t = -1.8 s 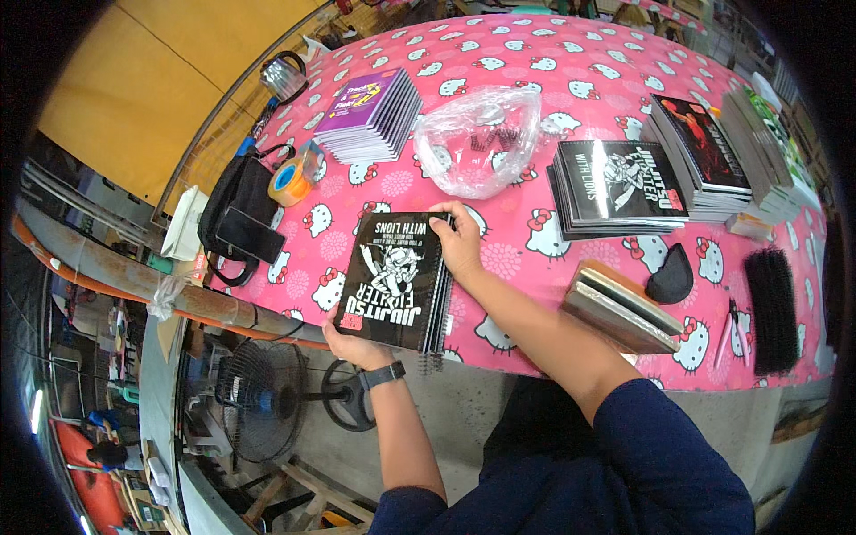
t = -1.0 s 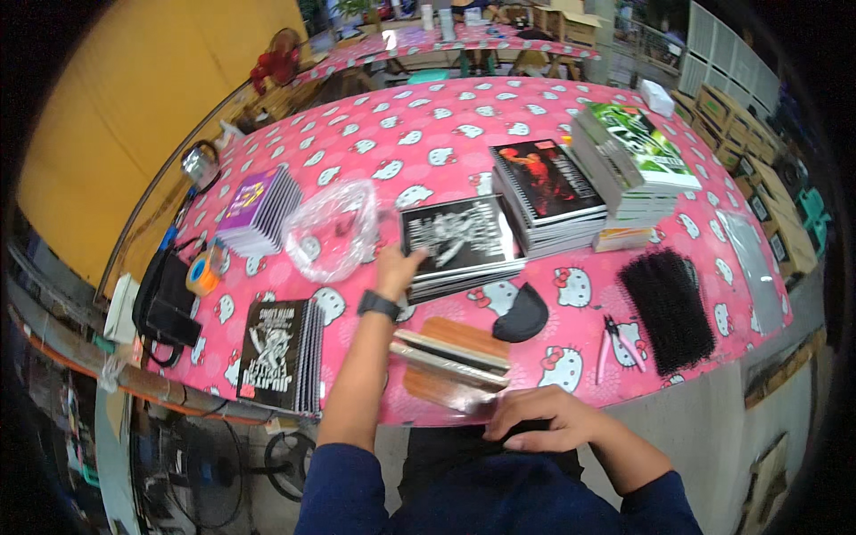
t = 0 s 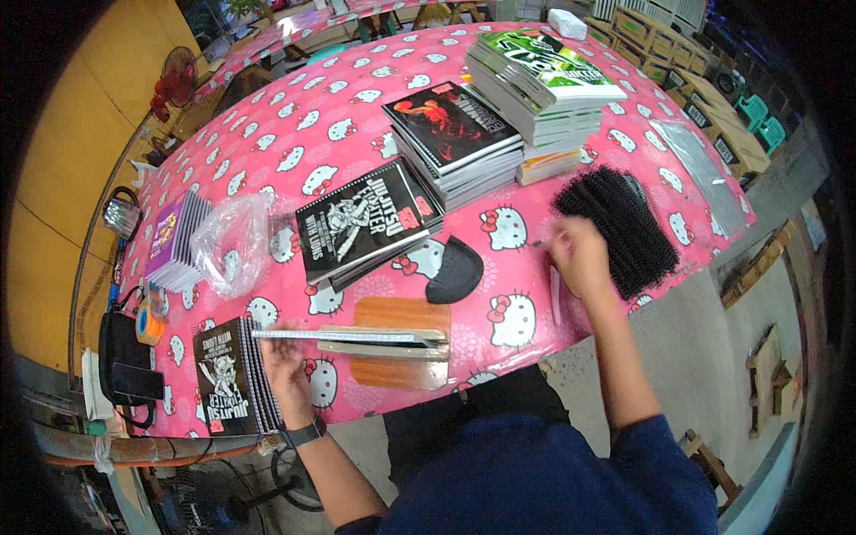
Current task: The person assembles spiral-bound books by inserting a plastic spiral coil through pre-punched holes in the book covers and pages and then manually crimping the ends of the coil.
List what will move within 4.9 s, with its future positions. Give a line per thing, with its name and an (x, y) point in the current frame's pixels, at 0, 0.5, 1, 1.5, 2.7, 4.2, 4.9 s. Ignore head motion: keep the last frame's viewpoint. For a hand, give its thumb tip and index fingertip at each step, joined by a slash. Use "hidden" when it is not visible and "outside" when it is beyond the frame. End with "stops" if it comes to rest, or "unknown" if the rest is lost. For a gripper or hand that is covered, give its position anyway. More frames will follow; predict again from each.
black Jiujitsu Fighter book: (345, 337) (366, 340) (352, 325) (346, 324) (341, 325) (378, 333) (370, 326)
black rubber pad: (456, 272) (456, 272) (456, 272) (456, 272) (479, 282) (409, 301) (370, 298)
black spiral coil: hidden (551, 240) (490, 326) (487, 313) (490, 342) (422, 346) (400, 346)
left hand: (293, 342)/(281, 313) (387, 344)/(339, 308) (460, 333)/(439, 303) (445, 345)/(435, 321) (459, 345)/(447, 319) (401, 338)/(351, 290) (329, 323)/(290, 295)
right hand: (556, 249)/(555, 235) (559, 250)/(547, 234) (485, 336)/(474, 324) (486, 317)/(476, 311) (494, 293)/(467, 276) (422, 313)/(418, 289) (390, 297)/(382, 290)

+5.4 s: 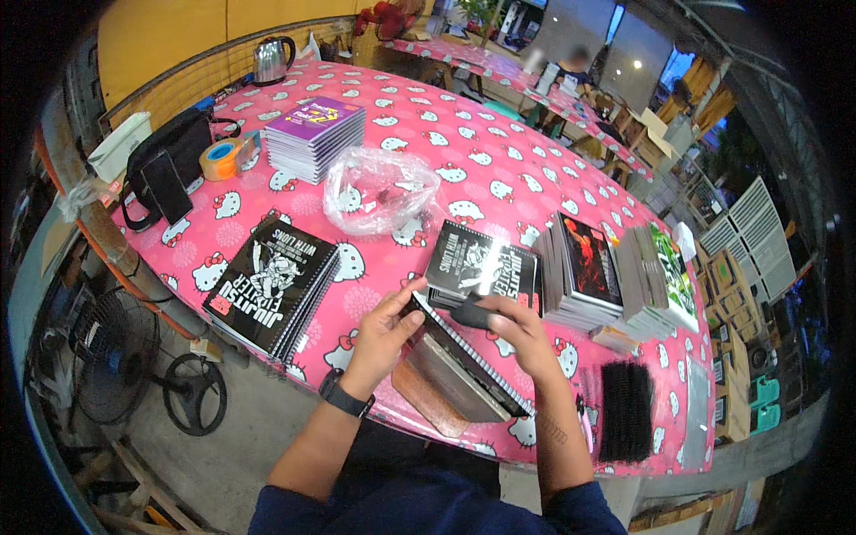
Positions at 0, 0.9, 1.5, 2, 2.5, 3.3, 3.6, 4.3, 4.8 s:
black Jiujitsu Fighter book: (464, 353) (521, 397) (528, 415) (260, 281) (272, 279) stops
black Jiujitsu Fighter book: (484, 267) (484, 267) (484, 267) (481, 267) (456, 329) (439, 345) (403, 339) (443, 343) (440, 344)
black rubber pad: (473, 316) (558, 377) stops
black spiral coil: (488, 369) (543, 394) (533, 391) (295, 302) (309, 299) stops
black spiral coil: hidden hidden hidden hidden hidden hidden (580, 384) (541, 406) (532, 412)
left hand: (424, 314)/(424, 279) (530, 393)/(540, 377) (527, 390)/(530, 373) (202, 296)/(185, 294) (396, 303)/(421, 275) (376, 307)/(385, 287) (353, 292)/(368, 273) (500, 400)/(514, 379) (499, 402)/(510, 386)
right hand: (497, 331)/(473, 320) (545, 407)/(560, 386) (531, 412)/(556, 380) (491, 308)/(496, 292) (488, 406)/(499, 369) (510, 415)/(514, 405) (583, 388)/(590, 384) (538, 408)/(536, 392) (529, 407)/(520, 401)

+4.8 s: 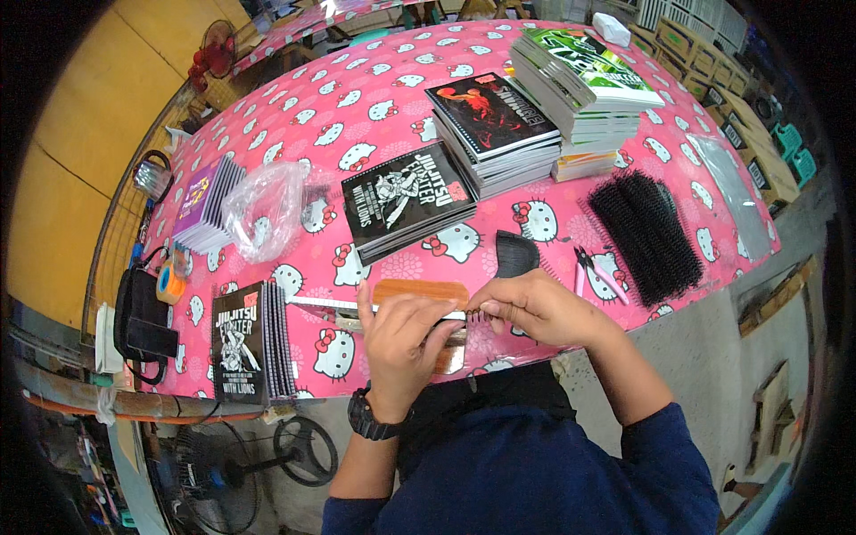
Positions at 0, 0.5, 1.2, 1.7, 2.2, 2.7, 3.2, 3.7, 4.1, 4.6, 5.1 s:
black Jiujitsu Fighter book: (361, 308) (363, 308) (369, 304) (351, 308) (346, 309) (384, 314) (381, 315) (379, 313) (388, 310) (390, 309) (405, 318)
black rubber pad: (516, 253) (513, 260) (509, 269) (503, 275) (481, 304) (451, 293) (431, 279) (403, 286) (377, 276) (353, 279) (485, 271)
black spiral coil: (498, 316) (508, 319) (521, 321) (513, 324) (465, 325) (469, 325) (457, 321) (455, 321) (412, 313) (408, 309) (426, 306)
left hand: (456, 324)/(452, 304) (461, 330)/(459, 305) (469, 324)/(459, 310) (469, 325)/(460, 302) (444, 324)/(415, 280) (425, 331)/(394, 284) (403, 328)/(357, 279) (357, 315)/(286, 286) (345, 303)/(320, 273) (342, 299)/(323, 271) (350, 299)/(345, 279)
right hand: (486, 314)/(479, 310) (494, 279)/(484, 255) (511, 302)/(499, 255) (531, 269)/(488, 272) (506, 312)/(473, 293) (462, 301)/(456, 282) (429, 311)/(413, 276) (404, 303)/(391, 282) (403, 288)/(390, 271) (365, 277)/(362, 271) (489, 291)/(484, 258)

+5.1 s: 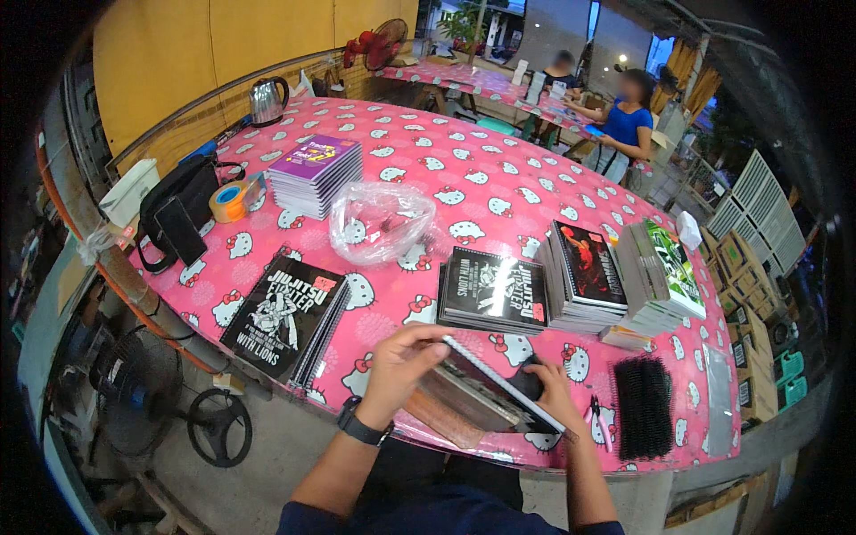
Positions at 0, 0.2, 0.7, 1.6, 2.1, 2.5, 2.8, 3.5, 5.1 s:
black Jiujitsu Fighter book: (498, 385) (537, 412) (531, 423) (276, 318) (278, 313) (269, 313) (281, 305) (274, 310) (274, 310)
black Jiujitsu Fighter book: (495, 286) (495, 286) (495, 286) (495, 286) (495, 286) (495, 286) (495, 286) (481, 285) (472, 381)
black spiral coil: (508, 384) (558, 414) (544, 391) (321, 337) (320, 337) (302, 340) (308, 329) stops
black spiral coil: hidden hidden hidden hidden hidden hidden hidden (571, 413) (545, 412)
left hand: (444, 348)/(448, 330) (527, 395)/(535, 377) (535, 403)/(534, 390) (221, 328)/(223, 318) (202, 333)/(225, 315) (208, 331)/(222, 319) (209, 323)/(220, 308) (429, 282)/(418, 279) (460, 366)/(455, 327)
right hand: (517, 396)/(524, 370) (559, 399)/(561, 374) (541, 401)/(557, 395) (338, 268)/(337, 269) (333, 268)/(329, 275) (328, 270)/(326, 273) (334, 275)/(340, 265) (479, 506)/(458, 490) (547, 410)/(539, 393)

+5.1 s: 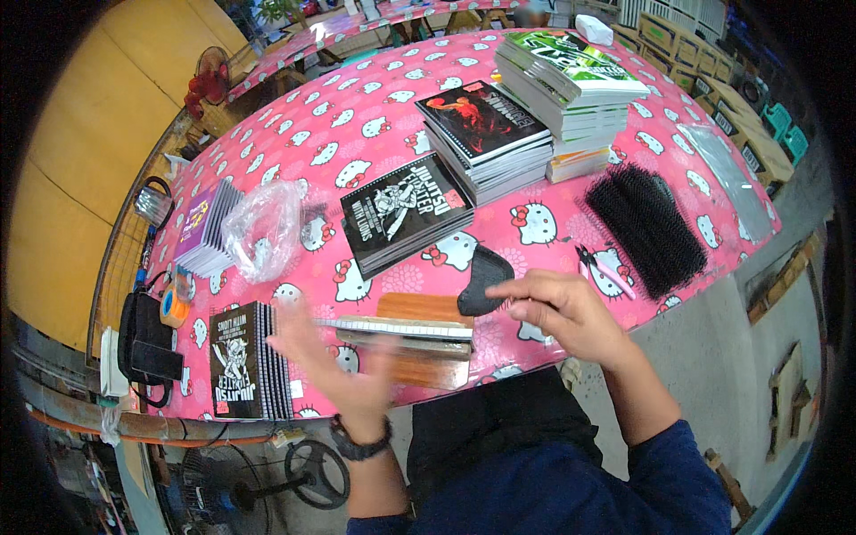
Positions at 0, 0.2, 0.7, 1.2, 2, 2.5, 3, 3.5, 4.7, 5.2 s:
black Jiujitsu Fighter book: (388, 328) (376, 319) (363, 324) (360, 315) (394, 328) (401, 319) (408, 304) (410, 303) (446, 353) (413, 342)
black rubber pad: (486, 280) (486, 280) (476, 290) (486, 294) (482, 287) (458, 283) (439, 254) (397, 263) hidden (515, 272)
black spiral coil: (524, 302) (516, 316) (529, 339) (528, 347) (496, 331) (498, 320) (475, 296) (433, 314) (479, 323) (434, 303)
left hand: (365, 320)/(329, 287) (457, 332)/(459, 325) (468, 343)/(464, 329) (481, 347)/(473, 303) (448, 339)/(401, 282) (438, 327)/(374, 267) (365, 303)/(326, 276) (358, 302)/(328, 274) (451, 346)/(445, 330) (365, 322)/(366, 314)
right hand: (514, 306)/(497, 289) (506, 327)/(501, 308) (486, 297)/(472, 275) (493, 315)/(476, 280) (486, 296)/(463, 287) (445, 318)/(434, 291) (417, 278)/(417, 252) (389, 260)/(361, 266) (456, 361)/(463, 328) (442, 333)/(448, 267)

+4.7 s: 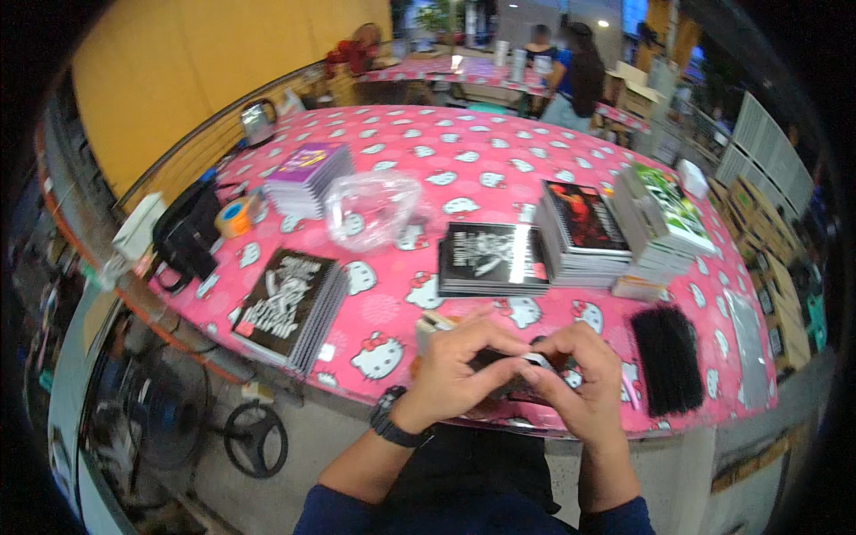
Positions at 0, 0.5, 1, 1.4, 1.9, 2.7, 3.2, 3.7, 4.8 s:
black Jiujitsu Fighter book: (515, 368) (486, 353) (281, 309) (281, 298) stops
black Jiujitsu Fighter book: (495, 253) (495, 253) (495, 253) (495, 253) (457, 251) (421, 337) (451, 337) (439, 330) (444, 327)
wooden book stand: (436, 334) (436, 334) (453, 362) (470, 361) stops
black spiral coil: (538, 360) (492, 336) (315, 320) (312, 313) stops
black spiral coil: hidden hidden hidden hidden hidden hidden (636, 317) (553, 371) (541, 371)
left hand: (520, 365)/(521, 351) (464, 322)/(464, 317) (231, 332)/(220, 332) (235, 314)/(209, 312) (410, 257)/(405, 251) (365, 328)/(361, 299) (404, 301)/(388, 276) (510, 369)/(512, 357) (516, 365)/(521, 357)
right hand: (523, 374)/(538, 352) (526, 349)/(552, 306) (484, 377)/(488, 341) (527, 369)/(531, 334) (544, 396)/(549, 381) (581, 362)/(583, 352) (639, 306)/(639, 287) (544, 377)/(541, 361) (543, 378)/(538, 356)

